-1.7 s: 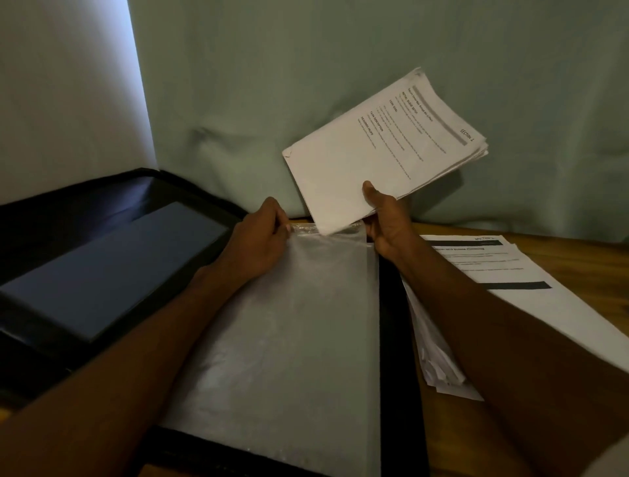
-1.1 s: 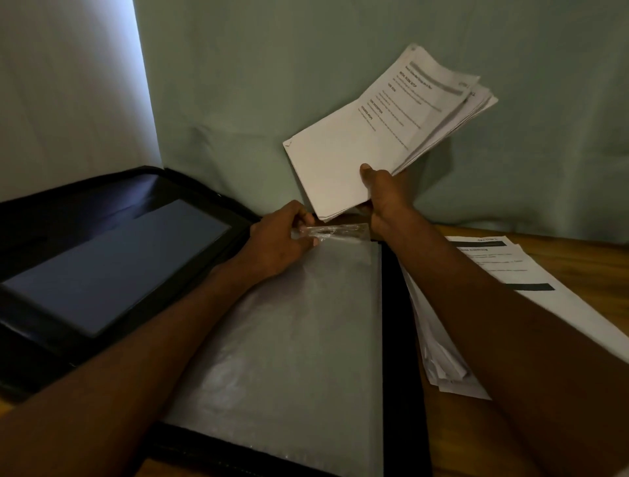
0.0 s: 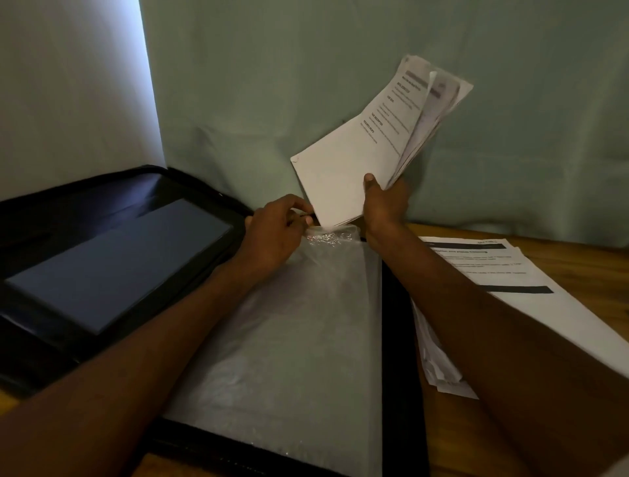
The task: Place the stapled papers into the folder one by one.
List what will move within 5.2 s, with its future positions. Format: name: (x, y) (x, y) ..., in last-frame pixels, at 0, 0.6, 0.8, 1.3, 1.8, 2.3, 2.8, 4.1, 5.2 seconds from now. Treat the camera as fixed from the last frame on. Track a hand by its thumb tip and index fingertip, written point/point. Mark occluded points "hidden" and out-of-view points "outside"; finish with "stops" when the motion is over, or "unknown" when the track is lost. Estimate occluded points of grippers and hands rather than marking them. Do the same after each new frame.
stapled papers with gray header: (375, 146) (354, 162) (340, 165) (337, 171) (330, 177) (311, 195) (323, 214) (301, 256) (281, 311)
clear plastic sleeve: (297, 339) (295, 339) (291, 339) (291, 339) (291, 341) (286, 337) (282, 338) (274, 330) (279, 326)
left hand: (307, 215)/(312, 211) (283, 221)/(304, 214) (263, 228)/(279, 224) (262, 234)/(273, 234) (262, 228)/(272, 229) (293, 228)/(291, 226) (301, 240)/(296, 237) (277, 215)/(279, 224) (278, 232)/(270, 216)
right hand: (369, 174)/(381, 172) (360, 188)/(371, 178) (360, 193)/(370, 176) (356, 208)/(355, 199) (356, 213)/(348, 203) (339, 205)/(341, 201) (362, 210)/(360, 205) (354, 208)/(341, 194) (333, 242)/(327, 240)

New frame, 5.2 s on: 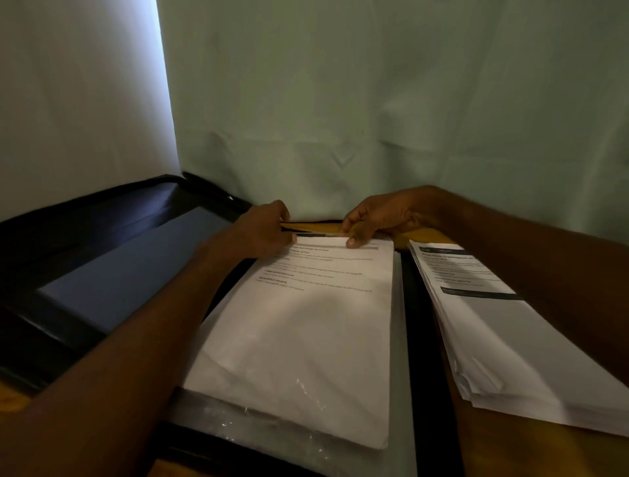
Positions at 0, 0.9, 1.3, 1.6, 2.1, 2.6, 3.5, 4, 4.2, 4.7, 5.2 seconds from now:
stapled papers with gray header: (310, 320) (304, 334) (313, 346) (313, 346) (313, 346) (313, 346) (313, 346) (301, 336) (329, 309) (203, 228) (148, 253)
clear plastic sleeve: (307, 334) (302, 343) (313, 355) (313, 355) (313, 355) (313, 355) (313, 355) (301, 343) (330, 313) (203, 228) (149, 253)
left hand: (293, 236)/(285, 220) (289, 235)/(287, 225) (316, 252)/(314, 236) (319, 244)/(318, 227) (332, 257)/(327, 237) (297, 318)/(290, 276) outside/(371, 401) (359, 442)/(361, 442) (318, 340)/(328, 357) (103, 246)/(145, 229) outside
right hand: (350, 247)/(343, 244) (362, 227)/(360, 225) (327, 265)/(327, 246) (350, 255)/(359, 236) (334, 271)/(338, 247) (294, 314)/(302, 284) (378, 267)/(354, 262) (399, 269)/(374, 265) (413, 262)/(392, 251) (238, 292)/(252, 239) (130, 313)/(124, 282)

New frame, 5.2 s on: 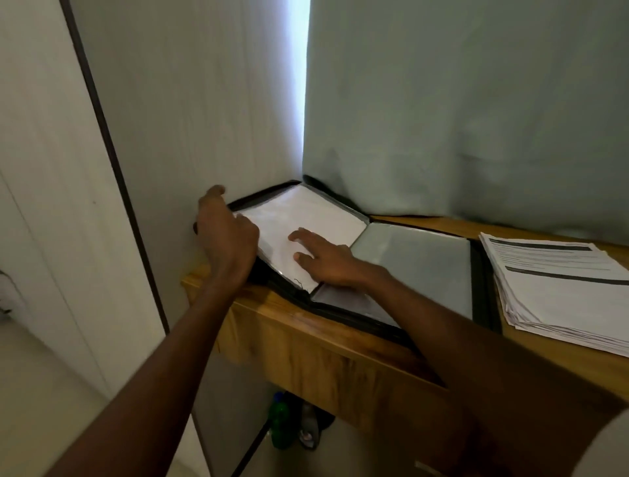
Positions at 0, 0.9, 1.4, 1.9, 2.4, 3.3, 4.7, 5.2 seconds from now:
stapled papers with gray header: (300, 224) (298, 250) stops
stapled papers with black bars: (570, 290) (570, 290) (569, 293) (569, 293) (571, 271) (620, 171) (596, 206) (559, 189)
clear plastic sleeve: (300, 224) (298, 251) stops
clear plastic sleeve: (408, 268) (408, 268) (408, 268) (408, 268) (408, 268) (408, 268) (408, 268) (412, 292)
left hand: (239, 217)/(221, 189) (445, 266)/(408, 248) (543, 257)/(506, 260) (543, 253)/(505, 256) (532, 226)/(525, 226) (548, 224)/(544, 212) (511, 246)/(512, 234) (411, 239)/(405, 236)
right hand: (296, 255)/(289, 239) (500, 262)/(493, 258) (581, 272)/(603, 266) outside outside (624, 209)/outside (603, 231)/(601, 217) (558, 215)/(569, 209)

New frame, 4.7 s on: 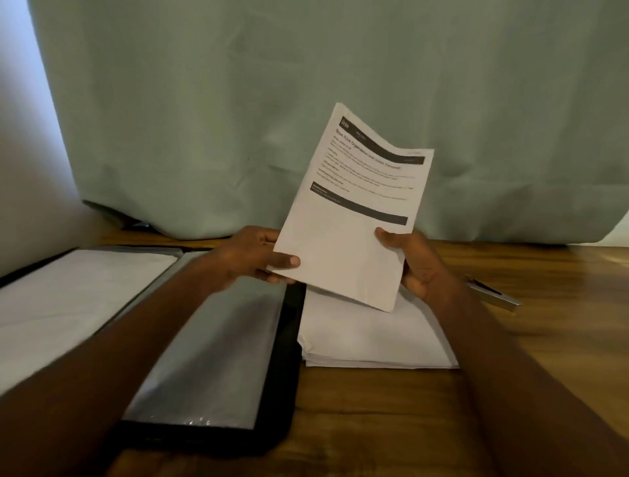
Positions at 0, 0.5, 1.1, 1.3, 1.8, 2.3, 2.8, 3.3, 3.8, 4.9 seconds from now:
stapled papers with black bars: (357, 211) (333, 197) (265, 148) (251, 150) (242, 180) (245, 206) (239, 210) (231, 223) (238, 232) (235, 239)
clear plastic sleeve: (211, 329) (217, 334) (226, 338) (227, 337) (228, 336) (231, 343) (230, 346) (231, 347) (220, 342) (218, 343)
left hand: (297, 262)/(301, 247) (215, 266)/(211, 263) (210, 241)/(205, 242) (215, 249)/(212, 247) (211, 239)/(212, 241) (186, 257)/(196, 254) (172, 255)/(181, 247) (169, 251)/(177, 245) (232, 255)/(231, 250) (214, 258)/(215, 251)
right hand: (372, 233)/(373, 220) (341, 222)/(351, 215) (271, 176)/(276, 174) (248, 177)/(252, 175) (259, 207)/(256, 198) (269, 230)/(266, 219) (264, 229)/(257, 216) (256, 238)/(251, 229) (266, 235)/(266, 230) (269, 240)/(262, 233)

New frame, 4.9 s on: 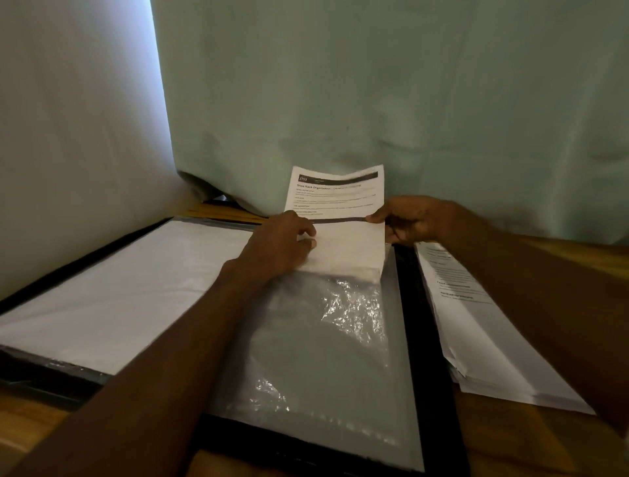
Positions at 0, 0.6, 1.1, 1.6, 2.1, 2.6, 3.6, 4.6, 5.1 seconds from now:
stapled papers with black bars: (336, 221) (348, 215) (355, 216) (354, 221) (337, 213) (353, 228) (337, 241) (336, 258) (321, 283)
clear plastic sleeve: (316, 334) (325, 325) (322, 318) (314, 315) (314, 290) (315, 318) (311, 320) (309, 317) (310, 310)
left hand: (314, 241)/(313, 233) (355, 237)/(348, 238) (352, 216)/(344, 220) (347, 215)/(337, 221) (319, 204)/(321, 202) (344, 215)/(341, 220) (334, 214)/(328, 219) (341, 224)/(341, 227) (338, 219)/(331, 223)
right hand: (369, 225)/(359, 217) (373, 217)/(373, 214) (379, 217)/(371, 212) (375, 216)/(364, 212) (370, 203)/(354, 186) (382, 191)/(368, 201) (375, 208)/(365, 210) (377, 218)/(389, 182) (366, 216)/(358, 216)

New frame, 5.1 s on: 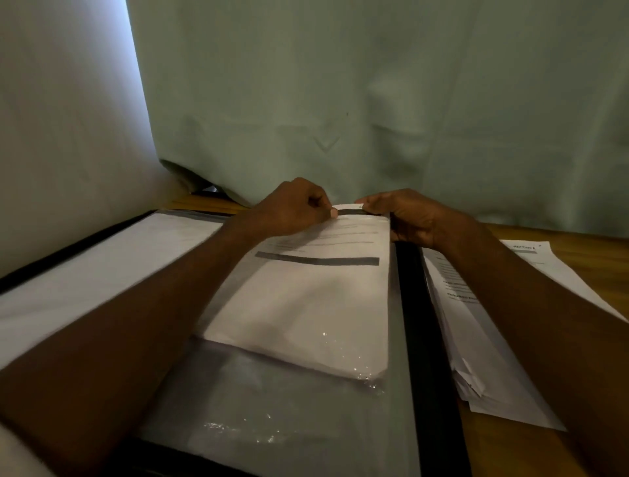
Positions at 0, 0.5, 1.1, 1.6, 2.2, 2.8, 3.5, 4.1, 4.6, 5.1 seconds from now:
stapled papers with black bars: (310, 285) (297, 304) (286, 343) (294, 343) (297, 338) (297, 338) (297, 338) (307, 349) (78, 270) (79, 298)
clear plastic sleeve: (295, 320) (291, 324) (286, 342) (294, 346) (296, 345) (296, 345) (296, 345) (307, 352) (79, 269) (80, 302)
left hand: (333, 211)/(325, 215) (294, 226)/(292, 227) (295, 228)/(294, 227) (304, 222)/(299, 211) (292, 216)/(290, 196) (343, 341)/(298, 283) (337, 358)/(313, 299) (303, 398)/(307, 405) outside (9, 337)/(38, 311)
right hand: (364, 208)/(355, 208) (356, 207)/(353, 217) (351, 245)/(354, 244) (369, 231)/(370, 221) (306, 234)/(311, 227) (310, 241)/(317, 227) (357, 315)/(356, 292) (431, 307)/(403, 278) (156, 290)/(154, 240) (82, 327)/(121, 281)

